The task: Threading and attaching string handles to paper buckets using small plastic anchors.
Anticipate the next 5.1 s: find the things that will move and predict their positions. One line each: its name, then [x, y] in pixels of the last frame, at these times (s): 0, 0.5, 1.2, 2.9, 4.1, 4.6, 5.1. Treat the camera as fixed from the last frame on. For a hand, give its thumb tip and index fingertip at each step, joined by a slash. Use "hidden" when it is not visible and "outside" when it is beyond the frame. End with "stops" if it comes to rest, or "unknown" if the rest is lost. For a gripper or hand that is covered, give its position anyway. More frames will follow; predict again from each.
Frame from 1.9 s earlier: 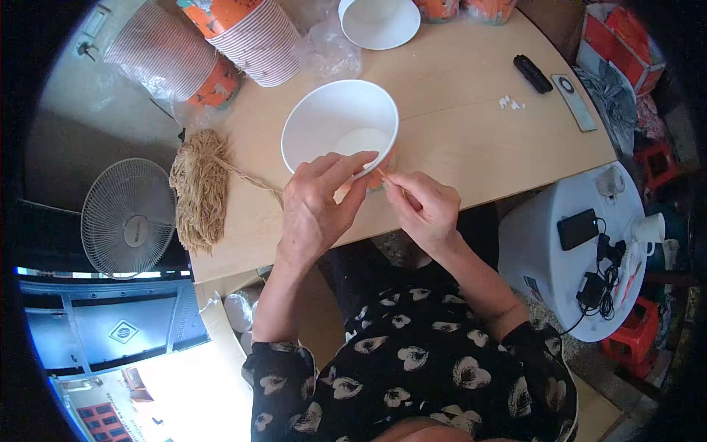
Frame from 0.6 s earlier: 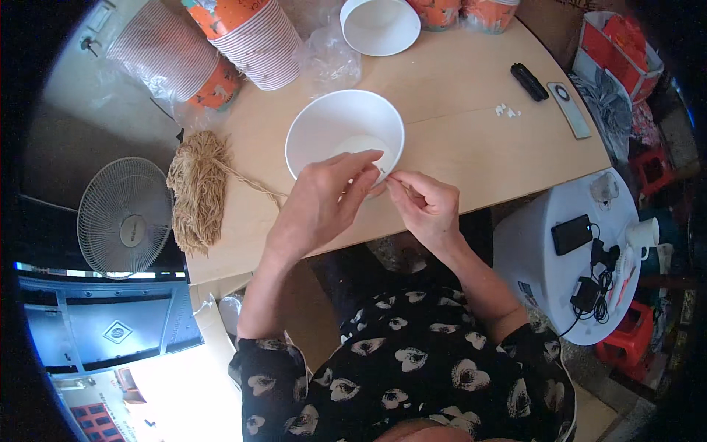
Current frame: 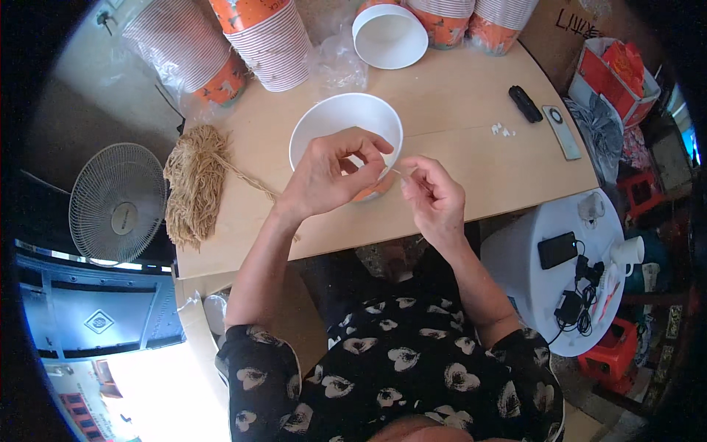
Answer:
single length of tan twine: [398, 172] [404, 151] [407, 144] [409, 122] [395, 143] stops
left hand: [378, 163]/[377, 167] [399, 148]/[395, 149] [390, 150]/[398, 136] [400, 138]/[398, 135] [385, 146]/[385, 144] [386, 152]/[388, 143] [383, 149]/[382, 140]
right hand: [403, 179]/[403, 164] [407, 162]/[405, 148] [413, 151]/[408, 142] [420, 135]/[411, 117] [409, 134]/[401, 119] [403, 137]/[402, 135] [403, 140]/[404, 131]

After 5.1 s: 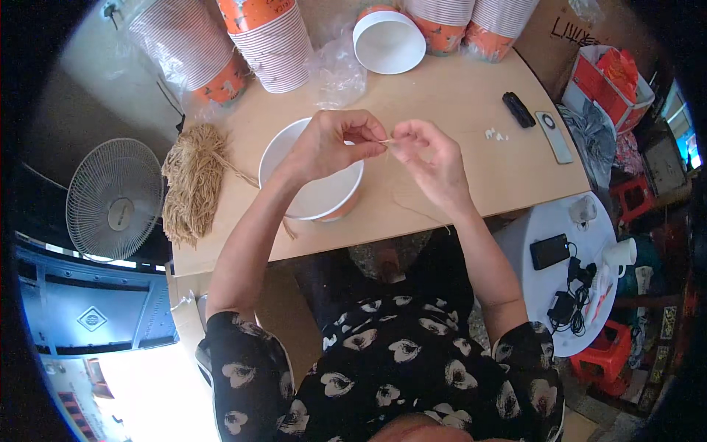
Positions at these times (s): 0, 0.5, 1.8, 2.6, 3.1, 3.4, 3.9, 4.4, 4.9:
single length of tan twine: [388, 141] [385, 145] [380, 143] [380, 141] [373, 145] [379, 138] [378, 146] stops
left hand: [379, 149]/[379, 141] [376, 150]/[377, 143] [374, 139]/[382, 146] [371, 149]/[375, 136] [365, 149]/[365, 143] [362, 151]/[363, 145] [367, 148]/[370, 139] stops
right hand: [399, 140]/[401, 132] [394, 140]/[398, 132] [398, 134]/[395, 136] [386, 134]/[383, 138] [378, 139]/[379, 149] [394, 124]/[384, 124] [387, 154]/[391, 146] [377, 155]/[383, 146] [377, 154]/[381, 150]

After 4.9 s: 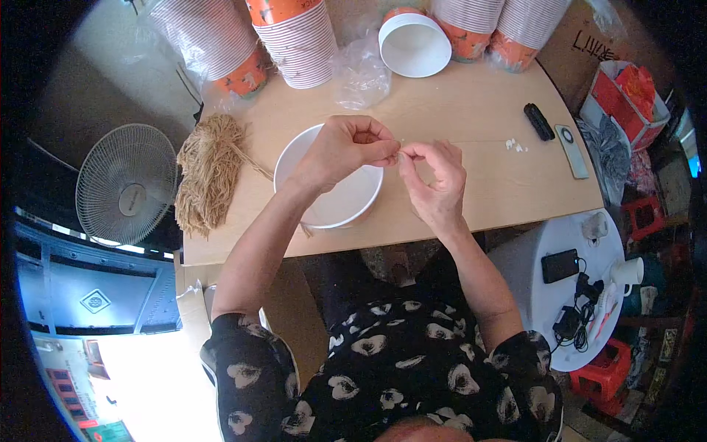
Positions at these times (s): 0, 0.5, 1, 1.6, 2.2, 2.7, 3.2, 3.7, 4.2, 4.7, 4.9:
right hand: [403, 157]/[407, 154] [403, 154]/[406, 150] [407, 151]/[405, 147] [409, 149]/[406, 144] [420, 143]/[411, 140] [406, 146]/[405, 144] [407, 149]/[405, 147] [406, 152]/[404, 148] [411, 147]/[406, 148] [409, 152]/[404, 147] [409, 153]/[407, 150]

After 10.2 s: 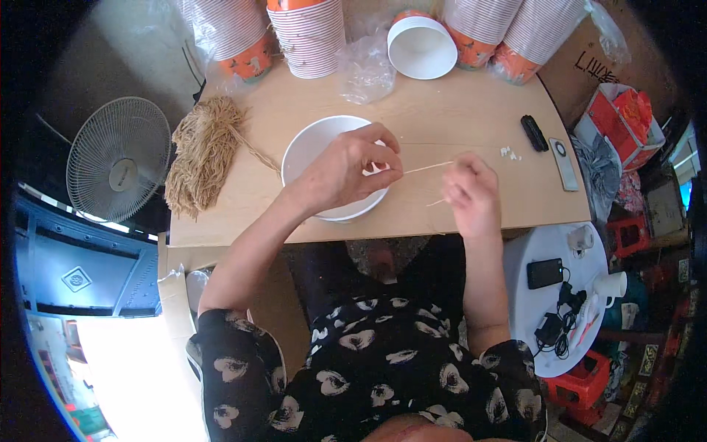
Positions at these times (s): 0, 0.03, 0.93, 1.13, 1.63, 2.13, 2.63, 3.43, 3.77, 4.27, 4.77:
orange paper bucket with white inside: [336, 168] [336, 168] [388, 146] [381, 145] [381, 145] [381, 145] [368, 134] [365, 136] [365, 136] [365, 145] [362, 146]
single length of tan twine: [428, 167] [430, 168] [384, 235] [369, 229] [409, 253] [423, 254] [394, 225] [400, 226] [351, 201] [372, 187] [368, 182]
left hand: [395, 178]/[400, 172] [394, 180]/[397, 173] [330, 143]/[340, 142] [334, 130]/[345, 115] [397, 262]/[396, 255] [407, 253]/[411, 238] [334, 176]/[347, 154] [392, 235]/[392, 228] [386, 222]/[385, 220] [367, 196]/[365, 198] [367, 190]/[365, 188]
right hand: [452, 167]/[447, 170] [456, 168]/[451, 171] [435, 307]/[434, 306] [412, 290]/[410, 287] [436, 255]/[434, 254] [460, 235]/[458, 234] [410, 230]/[406, 228] [406, 219]/[405, 228] [425, 177]/[427, 167] [396, 176]/[392, 168] [390, 178]/[388, 172]

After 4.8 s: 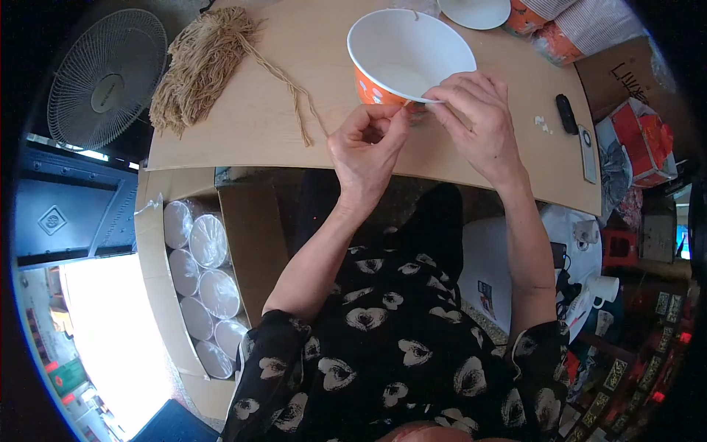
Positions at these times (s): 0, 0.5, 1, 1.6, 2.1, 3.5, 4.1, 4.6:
orange paper bucket with white inside: [409, 62] [413, 60] [414, 60] [421, 63] stops
single length of tan twine: [407, 105] [408, 103] [406, 103] [404, 99] [403, 98] [427, 54] [422, 48] [431, 48]
left hand: [404, 113]/[399, 112] [405, 109]/[402, 108] [405, 109]/[401, 110] [402, 107]/[399, 105] [403, 106]/[400, 105] [413, 62]/[415, 55] [416, 57]/[415, 40] [408, 64]/[416, 60]
right hand: [435, 106]/[435, 98] [434, 103]/[433, 93] [415, 95]/[412, 96] [416, 97]/[411, 100] [416, 95]/[410, 98] [437, 63]/[434, 59] [430, 64]/[427, 54] [452, 66]/[453, 62]

